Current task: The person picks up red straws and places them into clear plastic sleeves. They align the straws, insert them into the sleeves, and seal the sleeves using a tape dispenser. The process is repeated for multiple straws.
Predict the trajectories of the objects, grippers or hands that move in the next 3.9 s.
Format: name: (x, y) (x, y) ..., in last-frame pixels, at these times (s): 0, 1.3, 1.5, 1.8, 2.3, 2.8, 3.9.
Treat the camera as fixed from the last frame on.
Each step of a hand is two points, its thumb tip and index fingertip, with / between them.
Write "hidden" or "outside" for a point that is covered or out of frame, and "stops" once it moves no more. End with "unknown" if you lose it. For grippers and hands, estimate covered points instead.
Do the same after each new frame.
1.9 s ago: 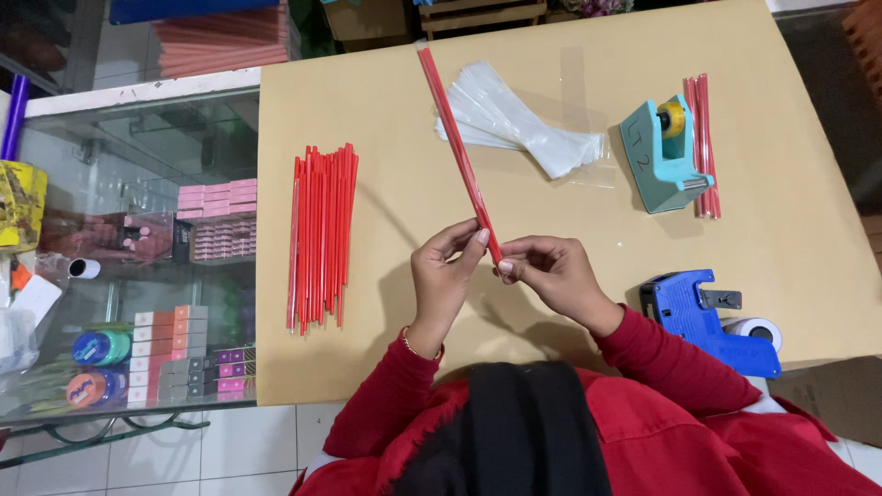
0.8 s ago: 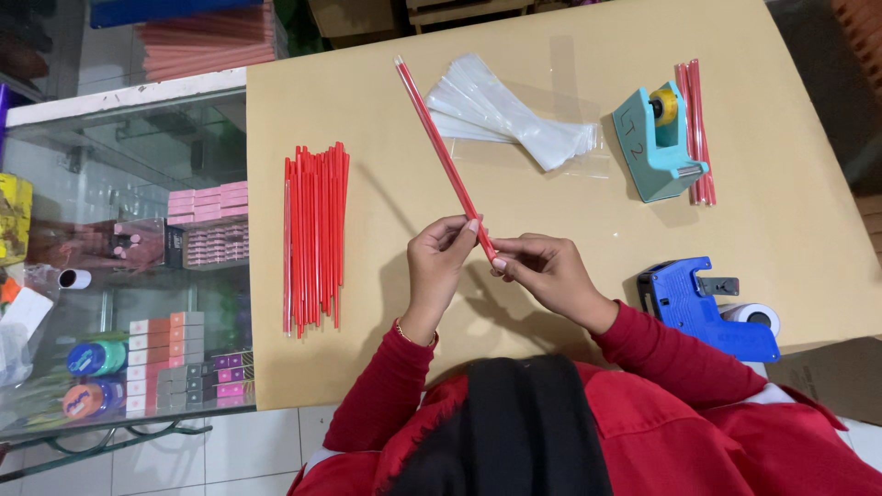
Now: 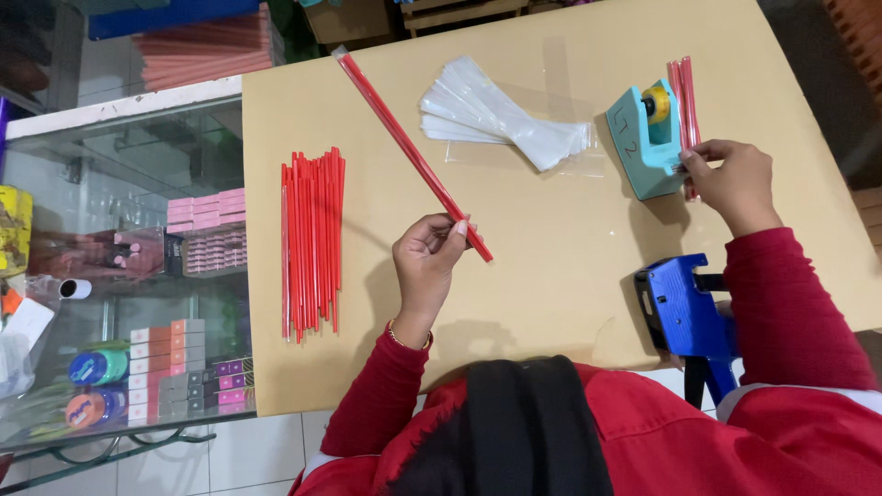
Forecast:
red straws in a clear plastic sleeve: (413, 156) (405, 154) (411, 158) (414, 163) (413, 164) (414, 163) (385, 209)
left hand: (463, 225)/(463, 227) (465, 224)/(467, 223) (474, 227)/(472, 221) stops
right hand: (684, 151)/(687, 158) (610, 214)/(606, 219) (542, 240)/(538, 232) (503, 245)/(501, 241) (498, 240)/(495, 243) (500, 239)/(500, 238) (512, 246)/(510, 238)

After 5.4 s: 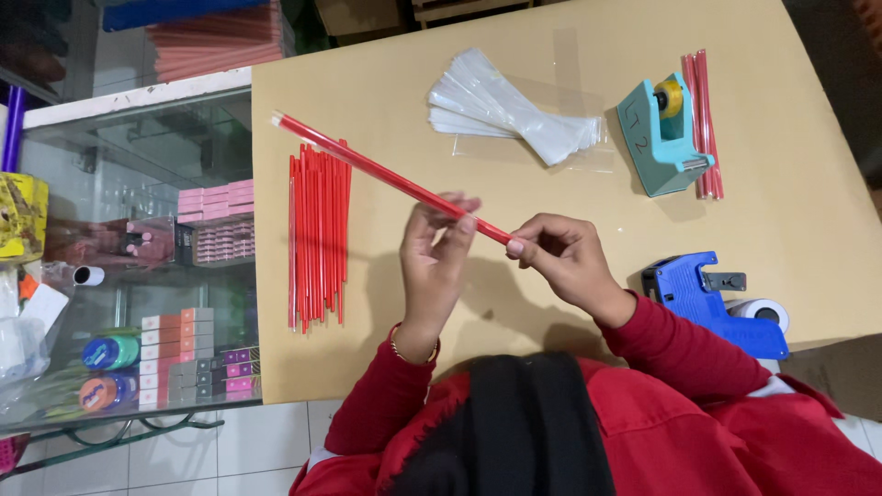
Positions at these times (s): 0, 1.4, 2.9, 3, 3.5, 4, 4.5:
red straws in a clear plastic sleeve: (395, 180) (513, 248) (504, 280) (502, 265) (497, 261) (515, 251) (522, 245)
left hand: (473, 220)/(456, 195) (519, 250)/(518, 230) (515, 264)/(519, 251) (516, 258)/(516, 242) (509, 250)/(507, 231) (518, 237)/(519, 225) (526, 230)/(527, 218)
right hand: (509, 242)/(507, 244) (521, 186)/(522, 137) (530, 194)/(529, 167) (530, 193)/(528, 158) (509, 174)/(511, 164) (528, 162)/(532, 158) (525, 193)/(529, 174)

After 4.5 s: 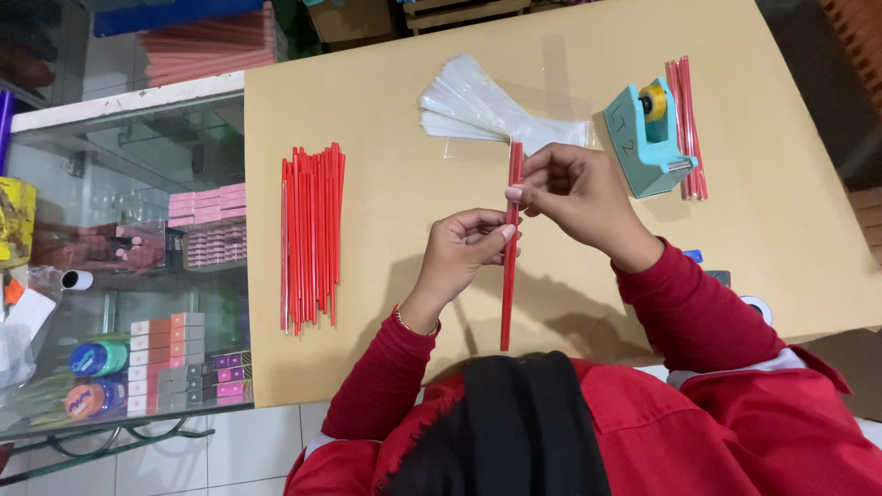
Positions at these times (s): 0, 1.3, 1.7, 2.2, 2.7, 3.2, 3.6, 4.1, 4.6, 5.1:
left hand: (516, 230)/(516, 219) (511, 228)/(510, 223) (506, 228)/(505, 225) (505, 220)/(504, 216) (507, 222)/(502, 216) (503, 223)/(499, 217) (504, 225)/(499, 220) (515, 234)/(508, 226) (508, 230)/(505, 223) (514, 234)/(514, 226)
right hand: (514, 194)/(518, 175) (683, 148)/(684, 158) (696, 153)/(686, 162) (655, 201)/(653, 202) (539, 186)/(541, 177) (516, 176)/(519, 173) (513, 176)/(521, 172) (511, 165)/(541, 115) (497, 206)/(531, 135) (516, 194)/(503, 163)

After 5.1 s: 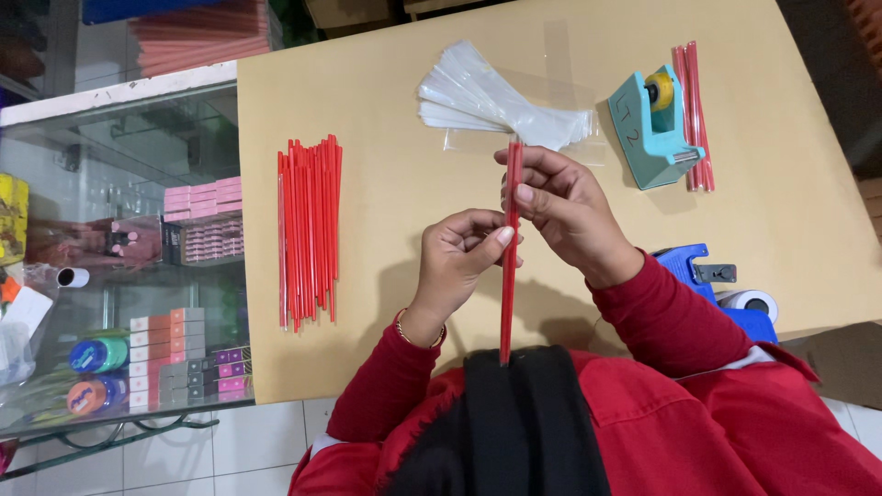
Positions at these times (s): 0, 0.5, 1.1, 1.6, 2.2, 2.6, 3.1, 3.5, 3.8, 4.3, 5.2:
red straws in a clear plastic sleeve: (510, 251) (517, 266) (512, 269) (518, 222) (532, 215) (503, 233) (506, 244) (508, 220) (503, 214) (501, 220) (498, 227)
left hand: (514, 230)/(513, 222) (524, 246)/(526, 240) (510, 248)/(518, 244) (513, 234)/(517, 218) (519, 259)/(522, 231) (507, 238)/(506, 222) (512, 244)/(509, 226) (507, 228)/(506, 211) (504, 224)/(503, 204) (511, 217)/(500, 210) (503, 219)/(497, 216)
right hand: (516, 189)/(503, 156) (539, 174)/(516, 182) (519, 227)/(511, 187) (525, 148)/(522, 140) (559, 137)/(557, 133) (519, 170)/(518, 160) (523, 153)/(525, 161) (540, 150)/(522, 130) (516, 173)/(520, 160) (513, 208)/(524, 196) (512, 210)/(515, 211)

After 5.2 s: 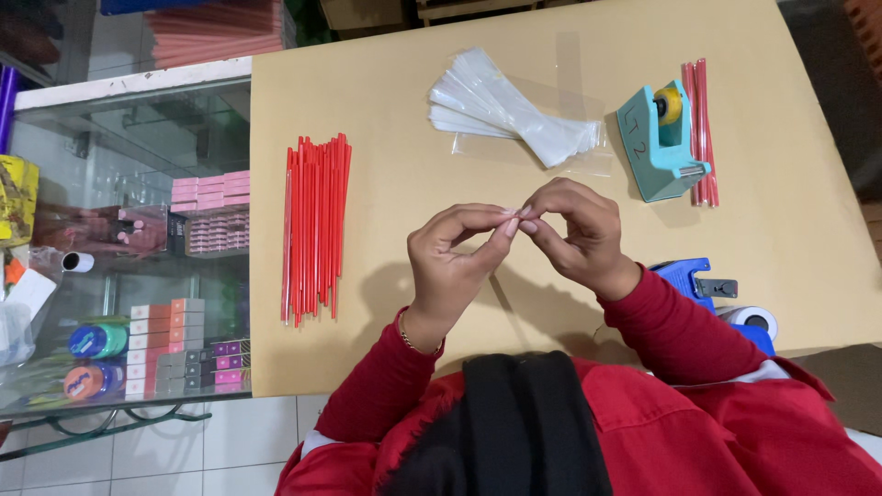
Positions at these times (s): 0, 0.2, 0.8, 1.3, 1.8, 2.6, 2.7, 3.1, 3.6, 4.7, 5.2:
red straws in a clear plastic sleeve: (509, 231) (508, 235) (507, 234) (505, 233) (510, 233) (505, 237) (507, 236) (511, 237) (511, 235) (509, 225) (516, 197)
left hand: (515, 224)/(508, 220) (516, 224)/(509, 216) (516, 218)/(513, 211) (516, 219)/(514, 210) (517, 217)/(520, 213) (505, 216)/(508, 209) (510, 212)/(508, 213) (510, 212)/(509, 210) (511, 204)/(510, 201) (516, 198)/(518, 186) (523, 181)/(531, 169)
right hand: (523, 215)/(526, 216) (521, 216)/(526, 213) (524, 216)/(528, 206) (525, 217)/(517, 211) (528, 219)/(530, 202) (650, 146)/(647, 140) (704, 161)/(707, 158) (703, 160)/(700, 157) (707, 166)/(696, 171) (656, 201)/(659, 203) (561, 171)/(556, 166)

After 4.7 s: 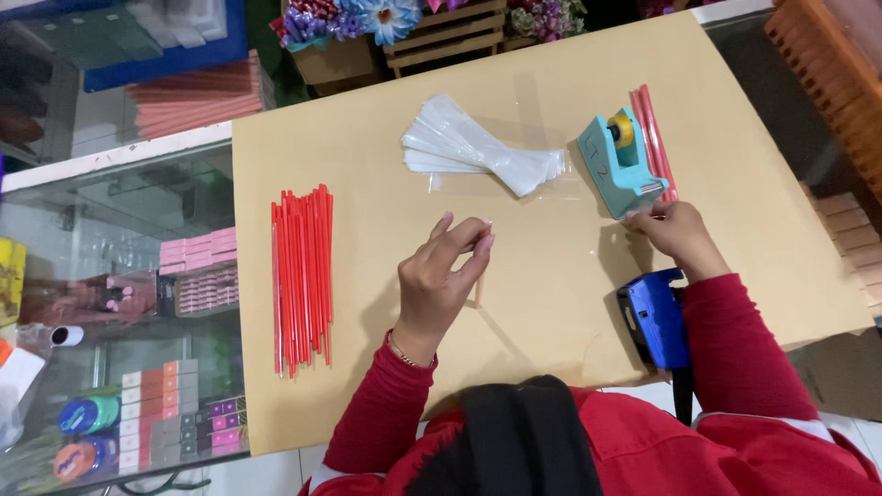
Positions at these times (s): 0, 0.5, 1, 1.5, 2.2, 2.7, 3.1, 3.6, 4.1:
red straws in a clear plastic sleeve: (484, 263) (487, 236) (490, 239) (486, 244) (497, 243) (498, 244) (501, 245) (508, 238) (496, 244)
left hand: (487, 237)/(487, 227) (492, 221)/(496, 209) (494, 228)/(503, 220) (492, 234)/(501, 227) (499, 231)/(512, 226) (500, 232)/(514, 227) (504, 231)/(518, 229) (507, 225)/(516, 213) (493, 229)/(500, 210)
right hand: (624, 219)/(628, 220) (526, 207)/(521, 203) (509, 207)/(495, 176) (503, 215)/(486, 189) (534, 206)/(517, 177) (517, 212)/(508, 200) (522, 217)/(513, 207) (522, 223)/(517, 200) (507, 227)/(501, 203)

